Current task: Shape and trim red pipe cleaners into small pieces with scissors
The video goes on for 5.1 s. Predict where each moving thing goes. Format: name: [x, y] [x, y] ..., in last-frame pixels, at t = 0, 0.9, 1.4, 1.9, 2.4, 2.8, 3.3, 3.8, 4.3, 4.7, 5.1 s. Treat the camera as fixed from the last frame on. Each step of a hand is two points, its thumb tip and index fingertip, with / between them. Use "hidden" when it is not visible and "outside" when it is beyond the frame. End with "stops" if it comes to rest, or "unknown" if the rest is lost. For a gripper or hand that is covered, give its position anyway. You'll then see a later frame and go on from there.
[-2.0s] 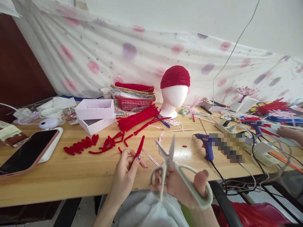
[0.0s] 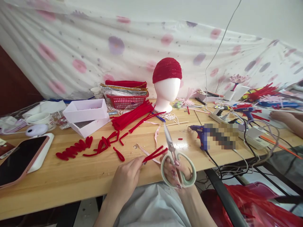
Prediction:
pale green scissors: [175, 159] [179, 146] stops
pink measuring tape: [156, 160] [156, 160] [156, 160] [156, 160] [156, 160] [156, 160] [156, 160] [142, 159] [136, 154] [133, 156] [132, 156]
short red pipe cleaner: [154, 153] [149, 149] [142, 145] [151, 156] [147, 149] [171, 139] [151, 146] [148, 149] [142, 158] stops
long red pipe cleaner: [157, 155] [155, 151] [147, 147] [155, 156] [152, 147] [129, 142] [123, 141] stops
left hand: [139, 165]/[148, 159] [150, 162]/[153, 170] [143, 157]/[145, 165] [149, 166]/[151, 174] [147, 161]/[151, 168] [126, 146]/[125, 138] [133, 150]/[132, 146] [141, 149]/[139, 150] [136, 153]/[143, 149] [139, 157]/[144, 151] [141, 156]/[146, 152]
right hand: [176, 162]/[168, 163] [152, 146]/[149, 148] [191, 134]/[189, 132] [178, 132]/[175, 136] [149, 150]/[147, 158] [163, 142]/[164, 146] [147, 152]/[152, 159] [152, 156]/[151, 169] [148, 162]/[148, 175] stops

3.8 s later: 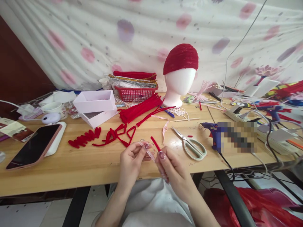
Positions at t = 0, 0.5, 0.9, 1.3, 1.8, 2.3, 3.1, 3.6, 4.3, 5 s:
pink measuring tape: [151, 155] [145, 149] [142, 152] [142, 152] [140, 152] [143, 155] [142, 156] [142, 156] stops
short red pipe cleaner: [156, 144] [150, 153] [149, 154] [150, 155] [149, 156] [147, 152] [144, 153] [144, 153] [146, 153] [147, 153]
left hand: [149, 144]/[147, 145] [144, 147]/[151, 144] [147, 152]/[152, 146] [149, 151]/[154, 147] [150, 152]/[153, 146] [143, 142]/[145, 139] [143, 143]/[144, 142] [142, 142]/[144, 142] [144, 143]/[147, 142] [145, 143]/[148, 144]
right hand: [161, 152]/[159, 165] [156, 158]/[156, 171] [155, 159]/[154, 171] [154, 159]/[156, 172] [153, 159]/[155, 172] [155, 152]/[159, 170] [151, 156]/[155, 172] [151, 157]/[155, 171] [152, 158]/[157, 173] [153, 155]/[156, 171]

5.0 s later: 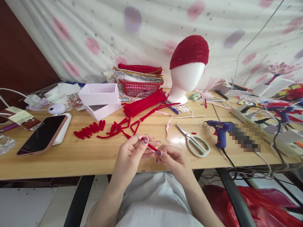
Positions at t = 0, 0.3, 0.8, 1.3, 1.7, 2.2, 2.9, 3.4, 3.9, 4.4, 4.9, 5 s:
pink measuring tape: [150, 149] [151, 148] [171, 133] stops
short red pipe cleaner: [152, 147] [152, 145] [162, 136] [162, 152] [160, 147] [156, 140] [153, 145] [151, 144] [153, 144] [153, 144] [152, 146] [152, 146]
left hand: [151, 137]/[153, 138] [150, 137]/[152, 136] [147, 129]/[148, 124] [165, 145]/[163, 145] [160, 140]/[160, 142] [155, 136]/[151, 138] [153, 136]/[154, 141] [146, 132]/[151, 136] [150, 138]/[147, 134] [154, 141]/[152, 135] [147, 140]/[140, 128] [148, 139]/[141, 128]
right hand: [158, 149]/[160, 165] [158, 149]/[158, 161] [174, 140]/[168, 139] [171, 142]/[164, 141] [166, 144]/[158, 139] [157, 148]/[152, 155] [155, 151]/[155, 162] [151, 152]/[153, 165] [159, 147]/[156, 160] [160, 145]/[159, 160] [160, 150]/[160, 166] [160, 150]/[160, 165]

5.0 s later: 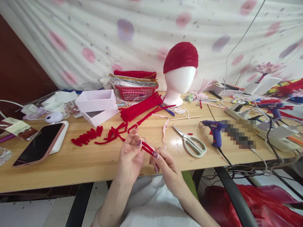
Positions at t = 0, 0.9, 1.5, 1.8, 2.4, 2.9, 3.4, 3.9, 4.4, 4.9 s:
short red pipe cleaner: [148, 149] [148, 147] [159, 153] [156, 152] [160, 151] [154, 144] [158, 143] [152, 146] [158, 146] [152, 147]
left hand: [143, 142]/[137, 131] [147, 147]/[145, 131] [150, 154]/[154, 161] [154, 152]/[151, 162] [153, 151]/[157, 157] [154, 143]/[150, 152] [153, 142]/[153, 151] [159, 144]/[154, 148] [167, 143]/[160, 153] [163, 149]/[156, 152]
right hand: [156, 152]/[157, 167] [156, 151]/[158, 162] [160, 154]/[163, 160] [160, 154]/[162, 162] [164, 150]/[164, 157] [158, 150]/[163, 157] [161, 145]/[163, 151] [165, 145]/[164, 152] [165, 150]/[166, 157] [163, 156]/[161, 154]

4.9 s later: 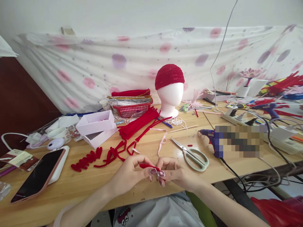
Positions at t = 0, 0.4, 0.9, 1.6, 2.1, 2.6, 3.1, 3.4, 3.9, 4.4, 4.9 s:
short red pipe cleaner: [149, 166] [153, 175] [149, 169] [149, 172] [148, 173] [146, 173] [144, 174] [144, 171] [146, 169] [143, 176] [140, 174]
left hand: [159, 167]/[153, 171] [157, 163]/[150, 173] [156, 164]/[146, 171] [152, 163]/[147, 171] [150, 168]/[150, 174] [150, 177]/[148, 178] [141, 170]/[140, 169] [140, 166]/[139, 163] [140, 159]/[142, 164] [137, 162]/[134, 177] [134, 161]/[132, 175]
right hand: [159, 175]/[159, 173] [157, 188]/[161, 194] [152, 180]/[156, 184] [157, 178]/[149, 183] [155, 183]/[152, 189] [155, 181]/[151, 187] [156, 179]/[149, 189] [157, 176]/[150, 182] [155, 176]/[150, 180] [160, 179]/[148, 185] [153, 178]/[147, 184]

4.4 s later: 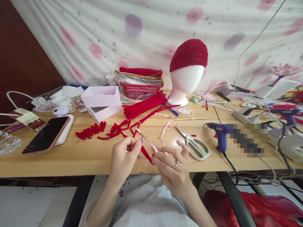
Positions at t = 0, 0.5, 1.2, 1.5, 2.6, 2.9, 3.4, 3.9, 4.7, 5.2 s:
long red pipe cleaner: [136, 132] [136, 132] [136, 132] [136, 132] [136, 132] [127, 138] [132, 126] [154, 141] [161, 144] [167, 145]
left hand: [141, 140]/[137, 153] [139, 139]/[135, 151] [146, 144]/[140, 155] [141, 141]/[136, 152] [107, 132]/[107, 132] [129, 145]/[126, 149] [126, 144]/[125, 149] [136, 149]/[137, 153] [136, 150]/[139, 155] [136, 147]/[138, 155]
right hand: [163, 159]/[150, 162] [155, 157]/[149, 161] [153, 160]/[146, 164] [151, 157]/[144, 160] unknown

